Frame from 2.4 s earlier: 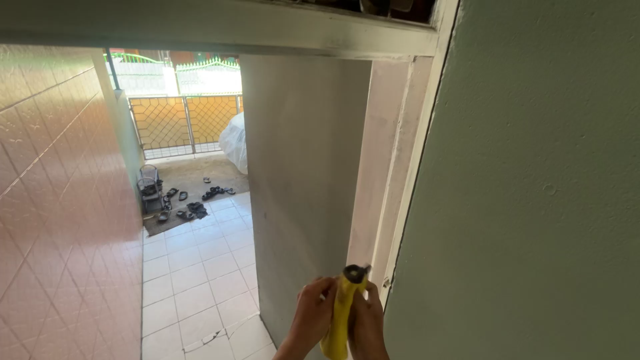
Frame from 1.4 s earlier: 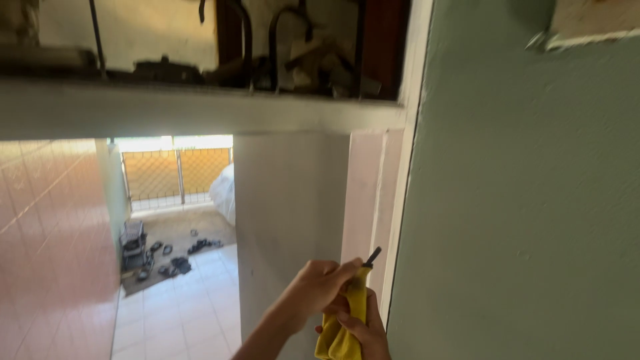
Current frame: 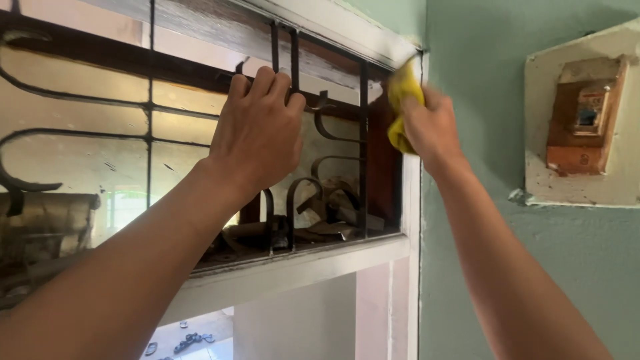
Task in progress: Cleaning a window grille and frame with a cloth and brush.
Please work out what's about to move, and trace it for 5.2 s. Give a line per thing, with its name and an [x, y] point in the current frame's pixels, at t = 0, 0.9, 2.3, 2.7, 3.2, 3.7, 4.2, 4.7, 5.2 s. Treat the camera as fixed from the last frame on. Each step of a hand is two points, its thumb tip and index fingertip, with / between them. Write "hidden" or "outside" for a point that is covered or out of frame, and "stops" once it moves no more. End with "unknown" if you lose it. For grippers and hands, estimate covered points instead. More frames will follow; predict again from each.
yellow cloth with dark trim: [404, 103] [352, 114] [320, 17] [308, 24] [300, 49] [302, 66] [350, 46] [330, 70] [330, 102]
left hand: [290, 129]/[287, 115] [275, 112]/[292, 69] [267, 98]/[263, 74] [268, 94]/[267, 71] [269, 97]/[268, 72] [271, 94]/[268, 68] [269, 95]/[267, 72] [272, 100]/[267, 78] [269, 100]/[268, 81]
right hand: [406, 97]/[396, 96] [363, 100]/[346, 99] [331, 54]/[304, 40] [328, 52]/[305, 46] [327, 74]/[298, 79] [321, 70]/[295, 75] [344, 50]/[332, 36] [327, 53]/[314, 68] [316, 72]/[321, 100]

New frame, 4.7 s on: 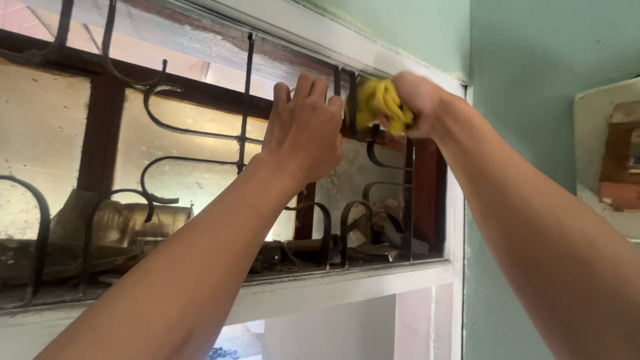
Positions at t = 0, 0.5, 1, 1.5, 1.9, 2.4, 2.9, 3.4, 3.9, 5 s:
yellow cloth with dark trim: [378, 105] [378, 133] [364, 138] [397, 105] [383, 164] [380, 170] [400, 175] [389, 181] [421, 185] [384, 214]
left hand: [332, 133]/[328, 115] [329, 134]/[328, 117] [320, 140]/[323, 128] [336, 145]/[334, 132] [337, 154]/[337, 143] [343, 161]/[345, 149] [342, 161]/[347, 151] [347, 171]/[350, 160] [345, 178]/[346, 172] [347, 182]/[355, 164]
right hand: [375, 91]/[364, 104] [367, 109]/[371, 131] [386, 151]/[378, 155] [401, 135]/[382, 126] [399, 184]/[385, 181] [398, 188]/[382, 178] [408, 184]/[396, 180] [405, 196]/[389, 184] [406, 201]/[396, 175] [402, 233]/[384, 213]

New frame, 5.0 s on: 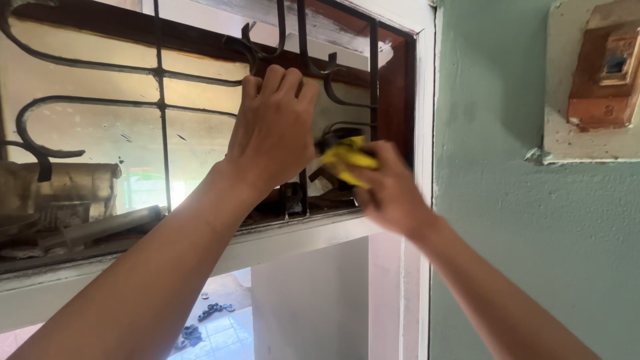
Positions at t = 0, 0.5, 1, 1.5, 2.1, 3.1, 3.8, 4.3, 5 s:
yellow cloth with dark trim: [348, 160] [382, 126] [345, 137] [334, 107] [326, 124] [331, 111] [316, 109] [324, 97] [331, 102]
left hand: [301, 124]/[309, 100] [298, 134]/[311, 110] [298, 130]/[308, 106] [290, 112]/[299, 92] [288, 108]/[294, 91] [288, 110]/[295, 93] [285, 118]/[295, 80] [288, 108]/[301, 76] [290, 114]/[305, 83]
right hand: [368, 180]/[348, 159] [385, 158]/[368, 133] [370, 158]/[350, 139] [346, 121]/[327, 96] [331, 138]/[316, 133] [350, 138]/[314, 130] [329, 138]/[314, 122] [341, 133]/[320, 122] [339, 134]/[325, 131]

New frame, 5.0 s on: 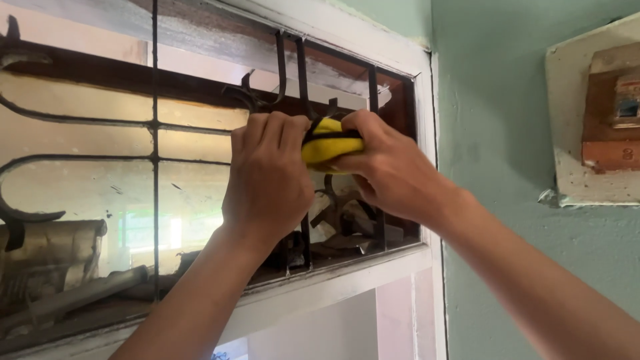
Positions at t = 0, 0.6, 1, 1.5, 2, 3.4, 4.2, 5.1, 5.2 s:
yellow cloth with dark trim: [331, 145] [339, 162] [335, 153] [363, 157] [384, 173] [400, 179] [370, 160] [334, 189] [333, 182]
left hand: [293, 158]/[306, 128] [290, 164]/[303, 139] [292, 164]/[300, 140] [284, 165]/[299, 140] [282, 169]/[294, 143] [302, 171]/[317, 153] [297, 159]/[313, 141] [273, 222]/[290, 201] [269, 222]/[283, 202]
right hand: [340, 175]/[326, 173] [354, 178]/[330, 161] [354, 176]/[329, 176] [381, 178]/[356, 165] [417, 187]/[394, 177] [399, 164]/[389, 163] [378, 194]/[360, 153] [349, 208]/[329, 183] [349, 197]/[325, 179]

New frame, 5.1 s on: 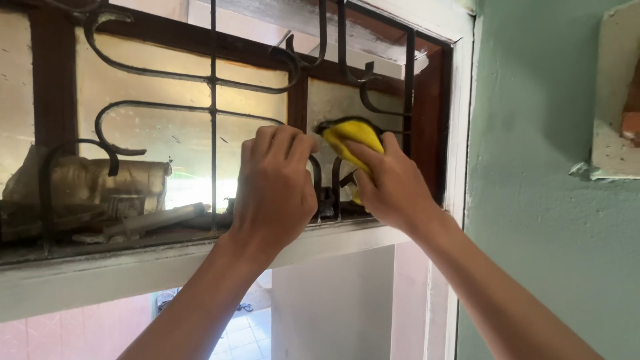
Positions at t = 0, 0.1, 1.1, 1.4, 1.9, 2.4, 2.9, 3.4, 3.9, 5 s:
yellow cloth with dark trim: [353, 146] [352, 139] [331, 147] [327, 150] [335, 145] [331, 149] [344, 166] [348, 191] [308, 181] [294, 164]
left hand: [296, 168]/[311, 151] [292, 168]/[305, 151] [276, 162]/[286, 146] [288, 172]/[294, 159] [291, 174]/[294, 165] [290, 178]/[297, 166] [276, 175]/[293, 146] [266, 175]/[286, 149] [252, 184]/[275, 159] [235, 191]/[256, 165]
right hand: [366, 165]/[349, 140] [366, 154]/[346, 136] [350, 181]/[323, 167] [346, 178]/[322, 162] [356, 170]/[329, 158] [353, 175]/[323, 162] [353, 215]/[329, 202] [355, 201]/[330, 175] [327, 212]/[309, 205] [319, 196]/[314, 186]

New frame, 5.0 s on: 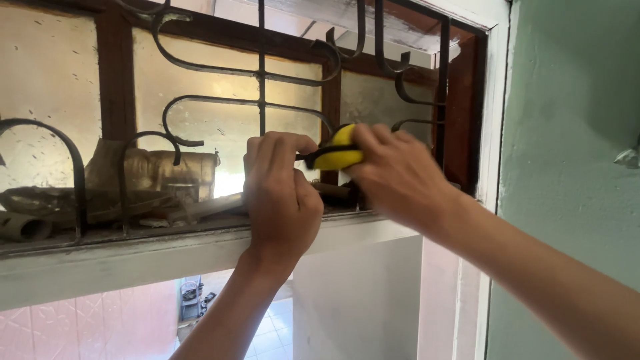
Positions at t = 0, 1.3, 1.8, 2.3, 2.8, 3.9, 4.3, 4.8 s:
yellow cloth with dark trim: [337, 150] [383, 157] [441, 191] [429, 228] [440, 223] [417, 230] [372, 230] [395, 220]
left hand: [286, 176]/[307, 150] [303, 185]/[327, 166] [323, 189]/[343, 179] [330, 196]/[349, 184] [333, 194]/[351, 186] [335, 191]/[360, 179] [303, 192]/[331, 183] [250, 190]/[273, 184]
right hand: [362, 182]/[356, 172] [394, 170]/[372, 154] [427, 223]/[411, 210] [418, 256]/[408, 225] [444, 240]/[445, 210] [412, 248]/[411, 211] [384, 252]/[382, 217] [365, 252]/[363, 212]

